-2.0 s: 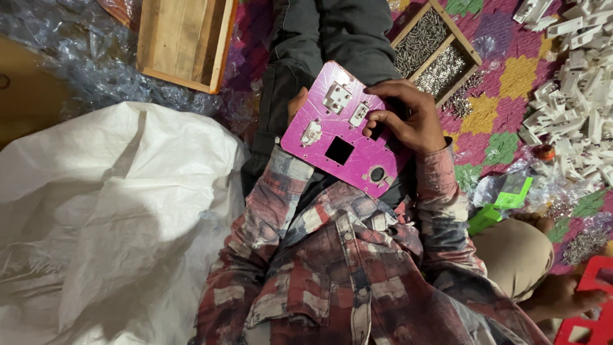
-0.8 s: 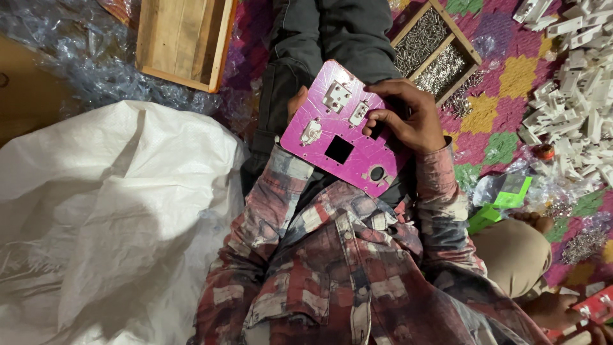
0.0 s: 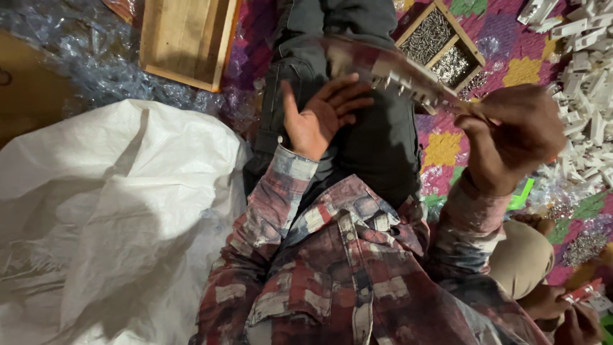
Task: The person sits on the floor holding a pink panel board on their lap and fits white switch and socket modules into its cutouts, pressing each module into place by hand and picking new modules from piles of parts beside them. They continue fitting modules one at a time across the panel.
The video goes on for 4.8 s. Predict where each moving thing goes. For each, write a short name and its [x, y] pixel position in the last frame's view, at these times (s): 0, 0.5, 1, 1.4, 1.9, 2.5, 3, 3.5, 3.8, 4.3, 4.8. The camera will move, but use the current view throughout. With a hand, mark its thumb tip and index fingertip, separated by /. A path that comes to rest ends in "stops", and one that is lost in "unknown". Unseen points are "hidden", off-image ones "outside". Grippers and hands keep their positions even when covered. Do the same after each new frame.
pink panel board: [407, 79] [358, 70] [353, 74] [348, 73] [347, 72] [350, 73] [349, 73] [360, 73] stops
white five-pin socket module: hidden hidden hidden hidden hidden [521, 99] [526, 184] [393, 190] [386, 170] [387, 152] [381, 143]
left hand: [278, 87]/[342, 81] [334, 107]/[332, 68] [343, 105]/[347, 88] [339, 102]/[343, 84] [336, 101]/[341, 86] [340, 100]/[342, 83] [337, 101]/[343, 88] [341, 107]/[354, 94] [342, 100]/[357, 100] stops
right hand: [457, 114]/[468, 108] [366, 129]/[376, 115] [396, 113]/[429, 89] [497, 98]/[530, 94] [503, 112]/[528, 104] [556, 116]/[544, 93] [580, 175]/[547, 161] [399, 200]/[392, 165] [395, 166]/[382, 140] [393, 158]/[387, 139] [382, 141]/[391, 129]

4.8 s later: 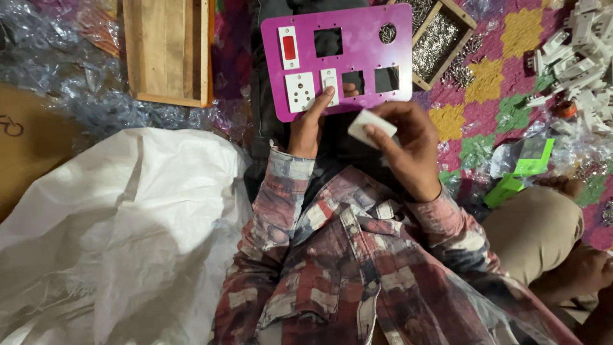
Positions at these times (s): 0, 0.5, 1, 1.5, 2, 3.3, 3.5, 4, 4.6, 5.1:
pink panel board: [339, 60] [340, 62] [340, 63] [339, 64] [337, 67] [343, 72] [342, 73] [347, 72] stops
white five-pin socket module: [372, 129] [362, 89] [368, 83] [354, 88] [349, 93] [353, 95] [353, 95] [354, 95] [355, 98] [356, 100]
left hand: [331, 91]/[344, 86] [334, 99]/[329, 85] [332, 99]/[328, 86] [341, 103]/[331, 87] [339, 105]/[326, 87] [343, 110]/[330, 91] [343, 110]/[332, 93] stops
right hand: [372, 127]/[380, 113] [368, 91]/[377, 80] [382, 91]/[388, 85] [362, 101]/[368, 91] [403, 74]/[403, 77] [419, 61]/[421, 62] [371, 86]/[376, 83] [366, 87]/[364, 80] [372, 89]/[366, 82] [375, 90]/[373, 82]

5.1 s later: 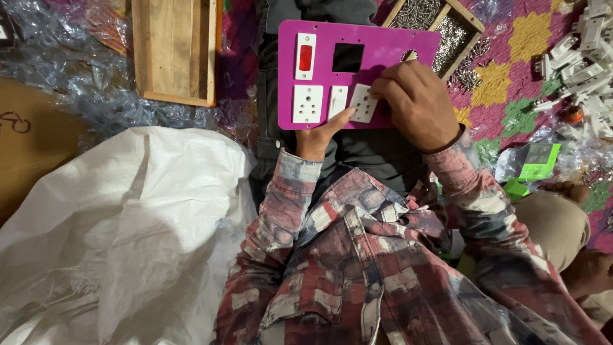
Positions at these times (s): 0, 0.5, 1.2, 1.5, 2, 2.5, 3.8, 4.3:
pink panel board: [356, 77] [355, 77] [359, 79] [354, 78] [355, 76] [353, 76] [348, 52] [409, 59]
white five-pin socket module: [362, 103] [362, 103] [364, 106] [358, 105] [362, 106] [360, 103] [379, 79] [427, 81]
left hand: [349, 114]/[340, 99] [350, 115]/[339, 99] [353, 116]/[345, 101] [351, 115]/[342, 98] [348, 116]/[339, 102] [349, 114]/[338, 98] [346, 122]/[336, 77] [326, 117]/[336, 83]
right hand: [382, 94]/[380, 86] [377, 89]/[381, 86] [374, 93]/[377, 84] [369, 89]/[372, 81] [371, 95]/[374, 90] [374, 89]/[375, 84] [390, 95]/[383, 63] [439, 92]/[422, 93]

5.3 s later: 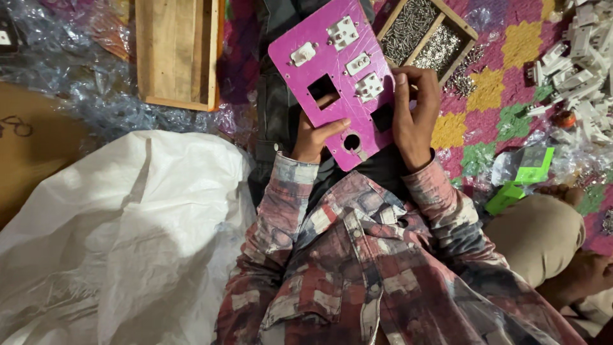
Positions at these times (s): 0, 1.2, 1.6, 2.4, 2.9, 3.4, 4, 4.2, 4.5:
left hand: [344, 123]/[342, 99] [353, 121]/[353, 105] [354, 122]/[353, 107] [356, 121]/[354, 105] [355, 120]/[353, 105] [356, 120]/[354, 104] [351, 124]/[352, 102] [355, 123]/[353, 103] [356, 121]/[354, 104]
right hand: [401, 74]/[397, 72] [430, 63]/[435, 63] [412, 84]/[416, 78] [392, 103]/[397, 98] [374, 131]/[376, 123] [386, 118]/[392, 114] [369, 99]/[372, 91] stops

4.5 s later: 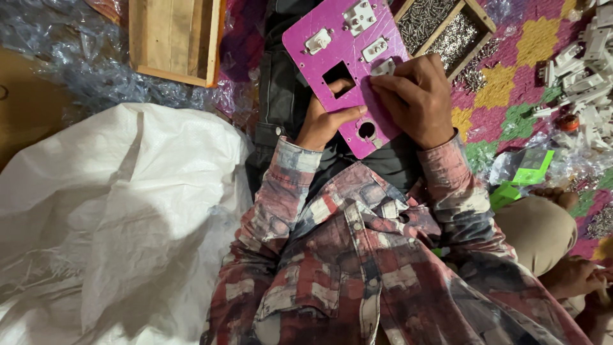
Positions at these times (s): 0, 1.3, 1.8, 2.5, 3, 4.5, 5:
right hand: [375, 88]/[380, 77] [368, 86]/[383, 79] [366, 73]/[382, 69] [367, 69]/[376, 65] [367, 77]/[376, 68] [368, 71]/[374, 60] [368, 67]/[370, 56]

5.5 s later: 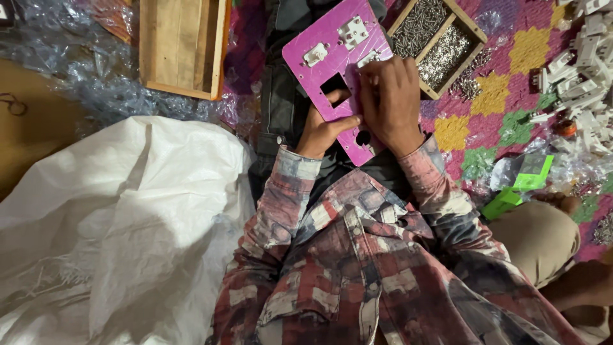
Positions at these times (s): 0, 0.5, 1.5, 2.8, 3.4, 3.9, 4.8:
pink panel board: [351, 80] [352, 82] [371, 71] [349, 72] stops
white five-pin socket module: hidden [380, 84] [376, 100] [359, 96] stops
right hand: [363, 79]/[369, 71] [449, 72]/[446, 69] [443, 76]/[425, 75] [431, 62]/[426, 63] [426, 46]/[427, 37] [421, 43]/[427, 37] [446, 50]/[447, 51]

